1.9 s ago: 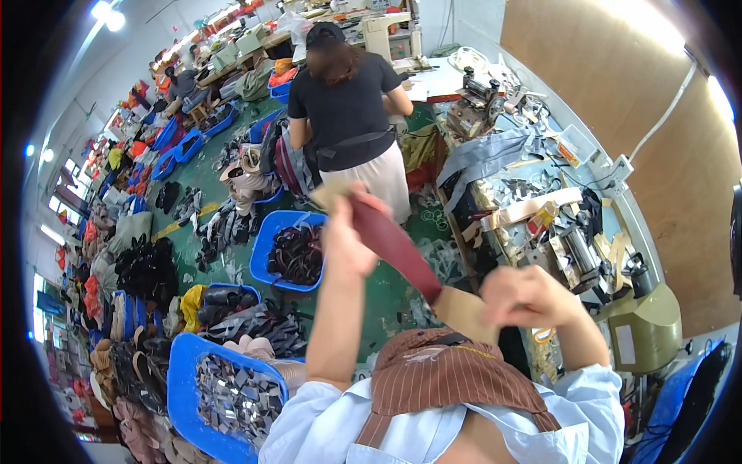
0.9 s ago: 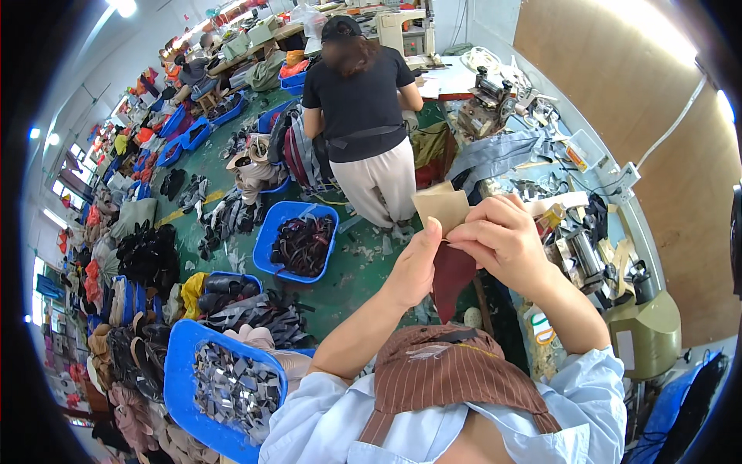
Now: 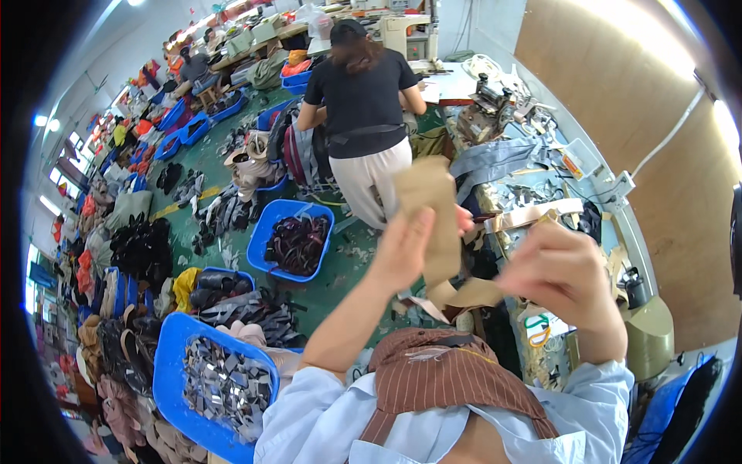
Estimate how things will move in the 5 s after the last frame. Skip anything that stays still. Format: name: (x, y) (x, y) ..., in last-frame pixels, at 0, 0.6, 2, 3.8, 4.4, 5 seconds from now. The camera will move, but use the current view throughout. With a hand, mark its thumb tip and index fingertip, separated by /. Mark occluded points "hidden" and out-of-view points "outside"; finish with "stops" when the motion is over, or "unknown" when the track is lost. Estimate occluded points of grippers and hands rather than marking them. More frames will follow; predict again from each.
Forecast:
bundle of tan and maroon strips: (436, 226) (476, 259) (472, 243) (497, 279) (508, 267) (496, 265)
green and orange scissors: (537, 329) (537, 329) (537, 329) (537, 329) (538, 332) (534, 295)
left hand: (432, 206)/(453, 191) (466, 269)/(495, 251) (179, 234)/(187, 224) (506, 259)/(515, 274) (519, 254)/(518, 262) (506, 259)/(505, 250)
right hand: (513, 288)/(512, 279) (490, 258)/(486, 243) (715, 258)/(715, 249) (594, 255)/(592, 256) (532, 335)/(550, 339) (524, 321)/(511, 278)

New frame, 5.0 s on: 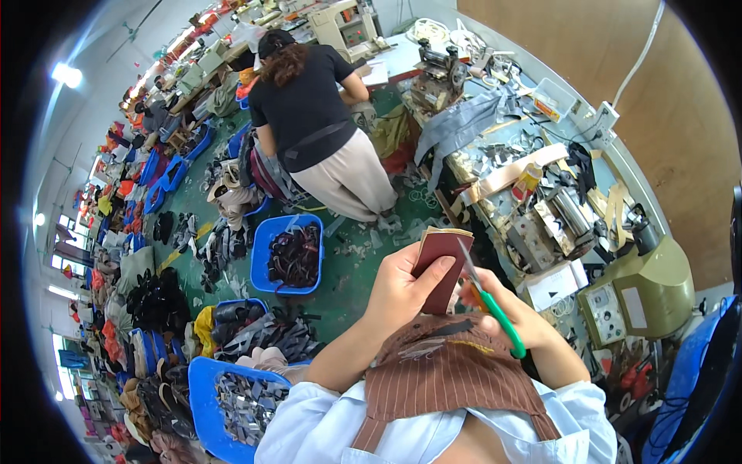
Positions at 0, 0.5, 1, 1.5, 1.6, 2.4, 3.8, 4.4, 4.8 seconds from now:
bundle of tan and maroon strips: (441, 269) (385, 287) (403, 303) (405, 319) (407, 318) (391, 279) (442, 271) (544, 172) (540, 257)
green and orange scissors: (487, 302) (443, 303) (481, 312) (467, 319) (469, 319) (567, 328) hidden (574, 324) (574, 324)
left hand: (449, 261)/(451, 248) (398, 276)/(400, 258) (411, 306)/(419, 297) (414, 329)/(420, 320) (415, 330)/(421, 321) (374, 206)/(380, 237) (445, 281)/(451, 270) (364, 342)/(361, 342) (323, 386)/(325, 388)
right hand: (485, 328)/(471, 273) (422, 314)/(416, 285) (480, 353)/(453, 291) (466, 353)/(451, 306) (465, 344)/(458, 308) (565, 326)/(572, 307) (464, 247)/(434, 253) (653, 20)/(631, 14) unknown

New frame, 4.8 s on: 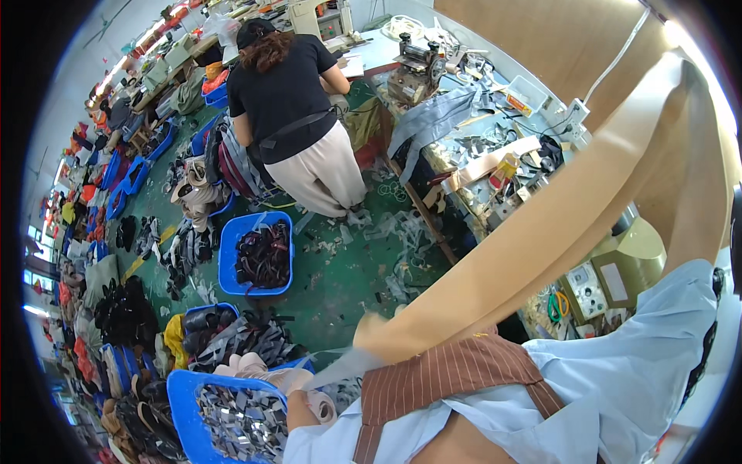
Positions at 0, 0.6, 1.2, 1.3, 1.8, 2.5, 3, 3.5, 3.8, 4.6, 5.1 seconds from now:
bundle of tan and maroon strips: (539, 232) (572, 193) (500, 157) (495, 163) (459, 168) (529, 179) (560, 190) stops
single tan strip: hidden hidden hidden hidden (359, 212) (335, 356) (391, 325) (426, 293) (442, 262) (470, 235) (485, 229)
plastic drink bottle with white cap: (503, 172) (503, 172) (503, 172) (503, 172) (503, 172) (503, 172) (507, 172) (543, 144) (610, 160) (555, 241) (593, 323)
left hand: (310, 389)/(312, 390) (321, 298)/(303, 281) (496, 189)/(480, 158) (488, 189)/(477, 164) (342, 204)/(342, 201) (170, 419)/(177, 405) (266, 356)/(288, 371) (362, 280)/(359, 278) (414, 237)/(415, 243) (455, 206)/(454, 212) (478, 198)/(478, 204)
right hand: (666, 37)/(654, 36) (643, 99)/(629, 114) (531, 161)/(486, 161) (526, 167)/(483, 163) (482, 152)/(463, 154) (585, 159)/(576, 159) (514, 182)/(516, 157) (538, 156)/(537, 141) (607, 170)/(598, 160) (542, 241)/(529, 247) (570, 333)/(583, 346)

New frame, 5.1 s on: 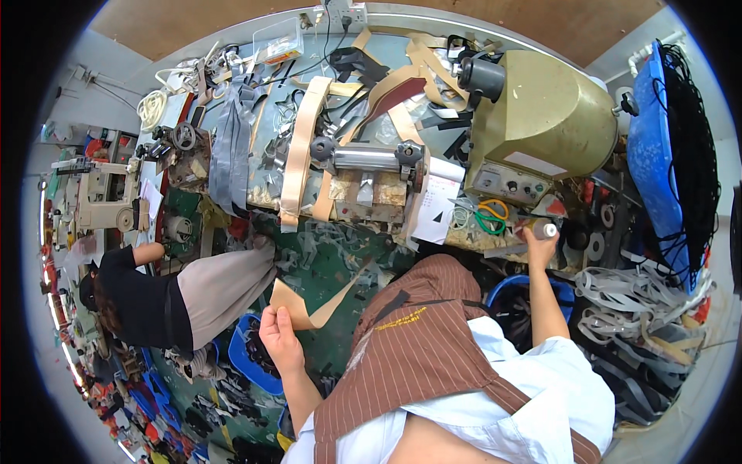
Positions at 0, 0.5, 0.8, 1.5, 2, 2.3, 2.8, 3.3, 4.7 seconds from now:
single tan strip: (315, 319) (324, 287) (338, 250) (358, 245) (343, 260) (341, 264) (349, 280) (348, 298) (351, 309)
small metal folding guide: (365, 189) (365, 189) (373, 226) (346, 196) (295, 248) (289, 247) (297, 257) (292, 287) (306, 307)
left hand: (281, 307)/(289, 305) (301, 283)/(307, 279) (327, 249)/(330, 250) (350, 240)/(344, 248) (324, 245)/(317, 238) (326, 246)/(320, 237) (343, 260)/(343, 258) (346, 273)/(340, 276) (360, 297)/(354, 307)
right hand: (525, 230)/(551, 228) (383, 204)/(380, 207) (381, 233)/(378, 231) (369, 214)/(374, 202) (344, 250)/(338, 233) (351, 242)/(333, 206) (345, 255)/(322, 222) (352, 260)/(338, 248) (369, 241)/(370, 229)

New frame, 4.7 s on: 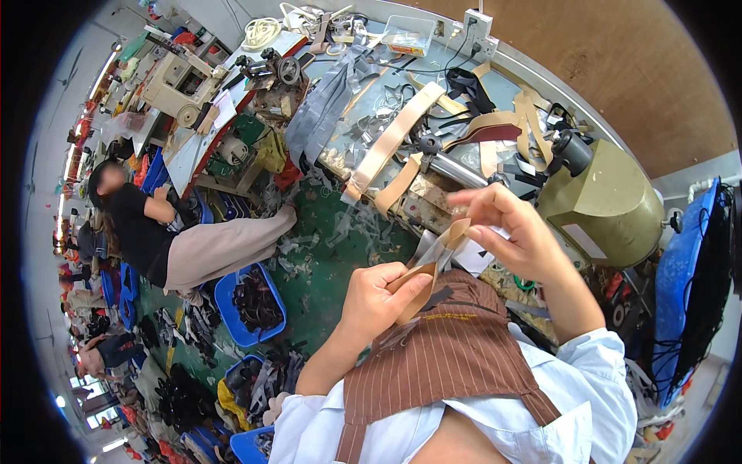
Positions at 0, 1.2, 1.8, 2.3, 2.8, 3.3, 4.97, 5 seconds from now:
single tan strip: (420, 284) (420, 287) (473, 297) (419, 255) (413, 218) (396, 233) (437, 211) (438, 210)
small metal folding guide: (436, 252) (432, 257) (427, 231) (423, 212) (400, 212) (395, 213) (436, 204) (437, 204)
left hand: (428, 279)/(414, 286) (427, 282)/(415, 285) (449, 222)/(462, 280) (405, 235)/(400, 229) (400, 243)/(399, 233) (399, 254)/(391, 240) (433, 229)/(430, 227) (434, 229)/(431, 228)
right hand: (471, 232)/(473, 223) (470, 261)/(477, 238) (486, 222)/(479, 207) (450, 208)/(454, 197) (426, 222)/(433, 201) (420, 223)/(430, 205) (386, 297)/(380, 300) (385, 298)/(379, 300)

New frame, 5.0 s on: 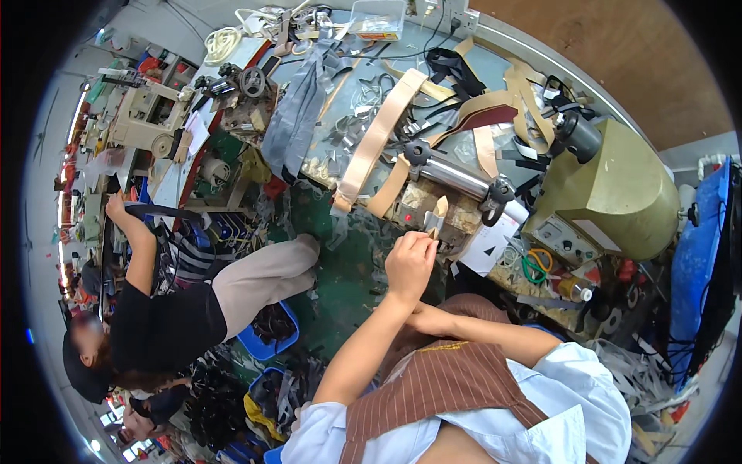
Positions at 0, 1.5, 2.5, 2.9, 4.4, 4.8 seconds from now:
bundle of tan and maroon strips: (485, 110) (485, 110) (485, 110) (485, 110) (486, 105) (472, 102)
single tan strip: (436, 223) (393, 323) (393, 291) (396, 298) (470, 139) (470, 139)
small metal folding guide: (434, 223) (443, 205) stops
left hand: (434, 245)/(430, 243) (359, 409)/(366, 403) (292, 418)/(266, 407) (376, 362)/(380, 355) (417, 156)/(408, 151) (413, 138)/(412, 137)
right hand: (391, 318)/(385, 320) (423, 220)/(426, 231) (387, 279)/(364, 279) (397, 264)/(383, 271) (516, 264)/(510, 262) (531, 167)/(524, 171)

